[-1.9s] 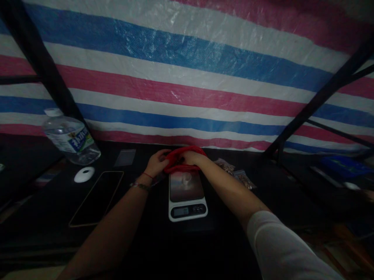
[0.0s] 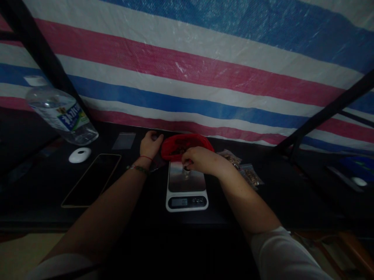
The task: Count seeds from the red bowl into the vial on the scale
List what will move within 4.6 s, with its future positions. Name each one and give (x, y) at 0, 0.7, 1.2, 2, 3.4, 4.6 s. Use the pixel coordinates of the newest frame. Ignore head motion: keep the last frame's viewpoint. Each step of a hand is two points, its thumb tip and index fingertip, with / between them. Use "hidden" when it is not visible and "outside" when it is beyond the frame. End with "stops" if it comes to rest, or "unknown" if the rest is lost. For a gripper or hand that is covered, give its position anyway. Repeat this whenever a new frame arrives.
small clear vial cap: (155, 137) (155, 137) (155, 136) (155, 137) (159, 141) (163, 138)
left hand: (163, 135)/(157, 134) (163, 135)/(157, 133) (162, 135)/(157, 133) (162, 135)/(158, 133) (163, 142)/(157, 138) (168, 143)/(163, 125)
right hand: (188, 167)/(183, 166) (186, 162)/(181, 163) (185, 165)/(183, 161) (183, 176)/(182, 178) (177, 156)/(177, 149) (188, 151)/(182, 151)

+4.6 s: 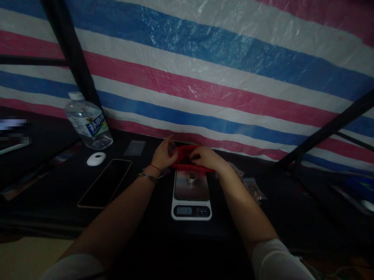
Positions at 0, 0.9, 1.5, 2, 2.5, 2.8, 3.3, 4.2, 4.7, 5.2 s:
pinch of brown seeds: (192, 159) (192, 173) (191, 173) (193, 175) (193, 175) (193, 175) (193, 175) hidden hidden hidden
right hand: (194, 161)/(189, 161) (194, 175)/(187, 175) (189, 172)/(186, 174) (205, 182)/(199, 174) (200, 183)/(196, 178) (197, 183)/(194, 181) (198, 174)/(194, 173) (191, 172)/(184, 173) (193, 169)/(190, 170) (191, 176)/(188, 178)

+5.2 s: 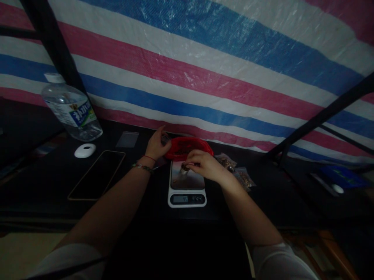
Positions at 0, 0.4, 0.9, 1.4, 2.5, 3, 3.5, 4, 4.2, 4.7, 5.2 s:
small clear vial cap: (165, 139) (165, 139) (167, 142) (164, 139) (172, 143) (177, 143) (178, 145) (178, 144) (171, 139) stops
left hand: (169, 142)/(166, 127) (170, 142)/(166, 127) (172, 147)/(169, 132) (167, 141)/(165, 129) (177, 147)/(178, 133) (182, 149)/(181, 133) (181, 152)/(182, 134) (182, 150)/(180, 135) (175, 144)/(172, 133) stops
right hand: (187, 166)/(184, 168) (179, 184)/(179, 185) (196, 153)/(191, 152) (192, 149)/(188, 142) (189, 161)/(187, 162) (184, 145)/(179, 144) (182, 150)/(178, 145) (182, 144)/(177, 144) (186, 142)/(181, 142) (188, 151)/(185, 149) (193, 166)/(191, 166)

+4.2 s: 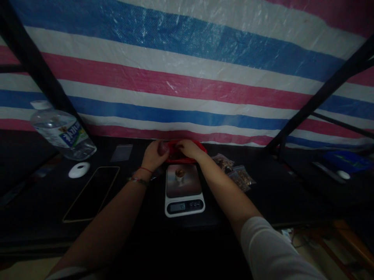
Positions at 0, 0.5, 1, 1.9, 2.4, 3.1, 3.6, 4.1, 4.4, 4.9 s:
small clear vial: (180, 176) (180, 176) (180, 176) (180, 175) (179, 176) (182, 172) (191, 163) (190, 164) (188, 166) (187, 168)
small clear vial cap: (163, 148) (160, 148) (161, 148) (162, 148) (161, 148) (162, 148) (163, 149) (167, 153) stops
left hand: (168, 152)/(164, 141) (166, 151)/(163, 142) (166, 151)/(163, 143) (166, 150)/(164, 142) (166, 151)/(164, 143) (167, 151)/(165, 143) (169, 152)/(167, 144) (171, 157)/(167, 152) (173, 156)/(172, 150) (174, 157)/(174, 149)
right hand: (180, 148)/(174, 149) (180, 157)/(177, 156) (187, 172)/(184, 172) (181, 180)/(179, 170) (180, 181)/(177, 165) (181, 178)/(178, 162) (189, 168)/(189, 151) (189, 167)/(188, 151) (187, 171)/(185, 155) (186, 174)/(183, 157)

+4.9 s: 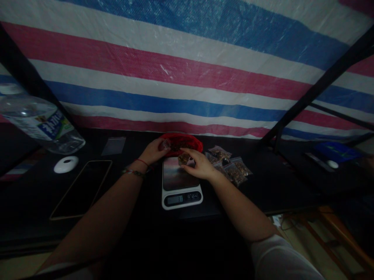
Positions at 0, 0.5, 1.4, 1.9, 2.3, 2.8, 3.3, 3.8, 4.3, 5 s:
small clear vial: (184, 160) (180, 166) stops
small clear vial cap: (165, 145) (161, 142) stops
left hand: (170, 149)/(170, 141) (166, 146)/(164, 139) (164, 145)/(162, 137) (164, 144)/(160, 136) (166, 144)/(161, 137) (166, 146)/(164, 138) stops
right hand: (183, 166)/(179, 149) (180, 173)/(174, 157) (189, 174)/(189, 173) (183, 162)/(181, 163) (189, 153)/(186, 153) (178, 150)/(175, 149) (181, 146)/(177, 146) (181, 150)/(179, 148) (182, 147)/(178, 146) (178, 164)/(174, 165)

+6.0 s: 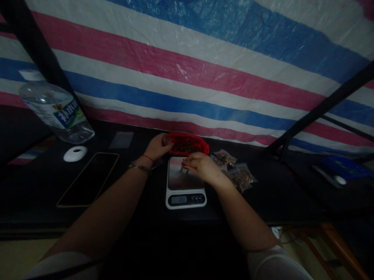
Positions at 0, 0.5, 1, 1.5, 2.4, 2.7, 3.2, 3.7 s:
right hand: (184, 167)/(182, 167) (184, 167)/(183, 165) (185, 164)/(184, 164) (191, 159)/(185, 157) (192, 159)/(189, 158) (195, 146)/(192, 142) (180, 162)/(177, 162) (190, 156)/(186, 149)

